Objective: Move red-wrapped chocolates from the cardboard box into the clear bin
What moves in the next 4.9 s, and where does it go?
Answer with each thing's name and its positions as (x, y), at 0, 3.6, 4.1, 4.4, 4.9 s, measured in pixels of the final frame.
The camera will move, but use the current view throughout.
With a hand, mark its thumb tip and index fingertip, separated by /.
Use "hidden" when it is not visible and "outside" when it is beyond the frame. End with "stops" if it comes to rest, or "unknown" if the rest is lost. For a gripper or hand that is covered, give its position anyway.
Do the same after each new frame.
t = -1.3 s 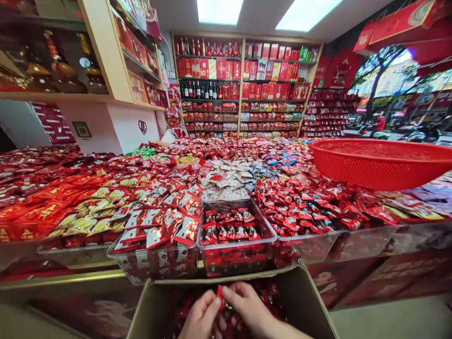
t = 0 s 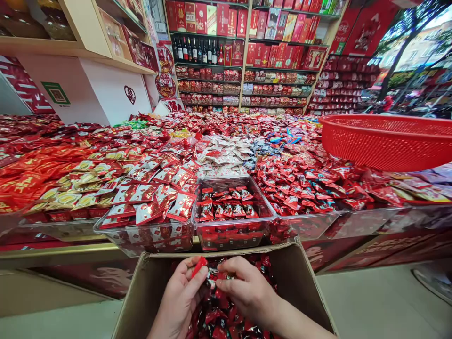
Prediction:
right hand: (227, 287)/(216, 288) (202, 191)/(200, 185) (224, 305)/(213, 287) (226, 308)/(216, 296) (225, 253)/(221, 264)

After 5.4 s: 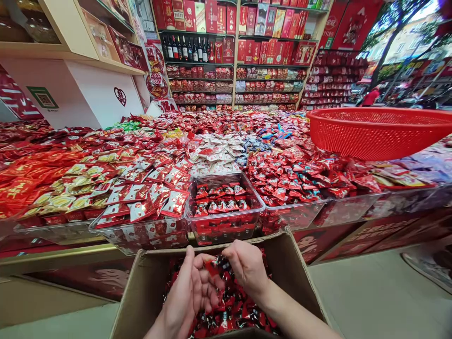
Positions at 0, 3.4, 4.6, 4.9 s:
left hand: (203, 251)/(219, 263) (212, 283)/(211, 269) (209, 250)/(214, 266) (222, 266)/(229, 271)
right hand: (227, 252)/(226, 265) (219, 285)/(214, 272) (221, 276)/(213, 245) (216, 278)/(213, 270)

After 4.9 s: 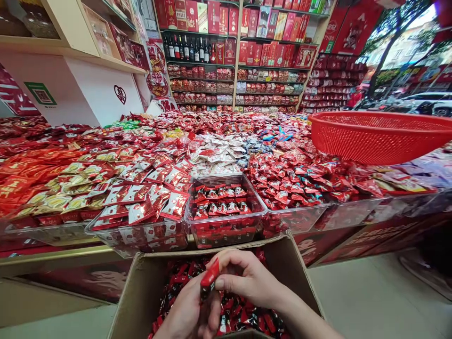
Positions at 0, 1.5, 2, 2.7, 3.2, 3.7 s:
red-wrapped chocolate: hidden hidden hidden (209, 275) (228, 280) (211, 276)
right hand: (218, 285)/(215, 277) (233, 191)/(233, 195) (215, 305)/(235, 302) (214, 272)/(220, 266) (225, 251)/(236, 270) (221, 297)/(221, 281)

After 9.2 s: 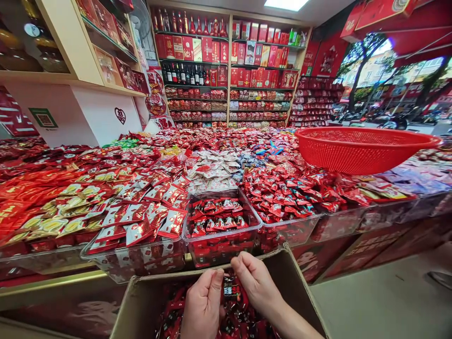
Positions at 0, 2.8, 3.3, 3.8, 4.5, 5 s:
red-wrapped chocolate: hidden hidden (220, 303) (226, 302) (220, 295) (221, 292)
right hand: (233, 260)/(241, 277) outside (211, 302)/(210, 304) (220, 284)/(220, 288) (222, 287)/(217, 278) (225, 282)/(227, 288)

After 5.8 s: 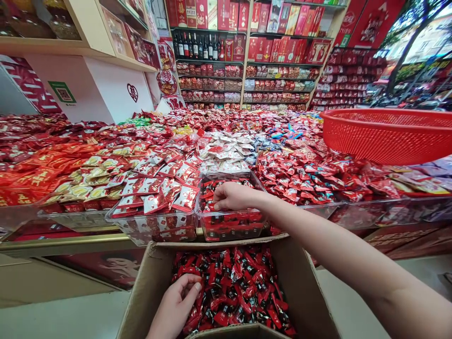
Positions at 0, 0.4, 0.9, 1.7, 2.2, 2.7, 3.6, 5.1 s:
left hand: (203, 284)/(203, 284) (203, 281)/(203, 282) (203, 285)/(205, 286) (204, 291)/(207, 292) (204, 293)/(208, 294) (205, 295)/(209, 296) (207, 295)/(210, 296) (201, 269)/(204, 276)
right hand: (216, 209)/(218, 209) (229, 210)/(231, 210) (231, 211)/(230, 211) (217, 210)/(217, 210) (216, 214)/(213, 215) (220, 211)/(216, 210) (217, 212)/(213, 213) (223, 195)/(219, 198)

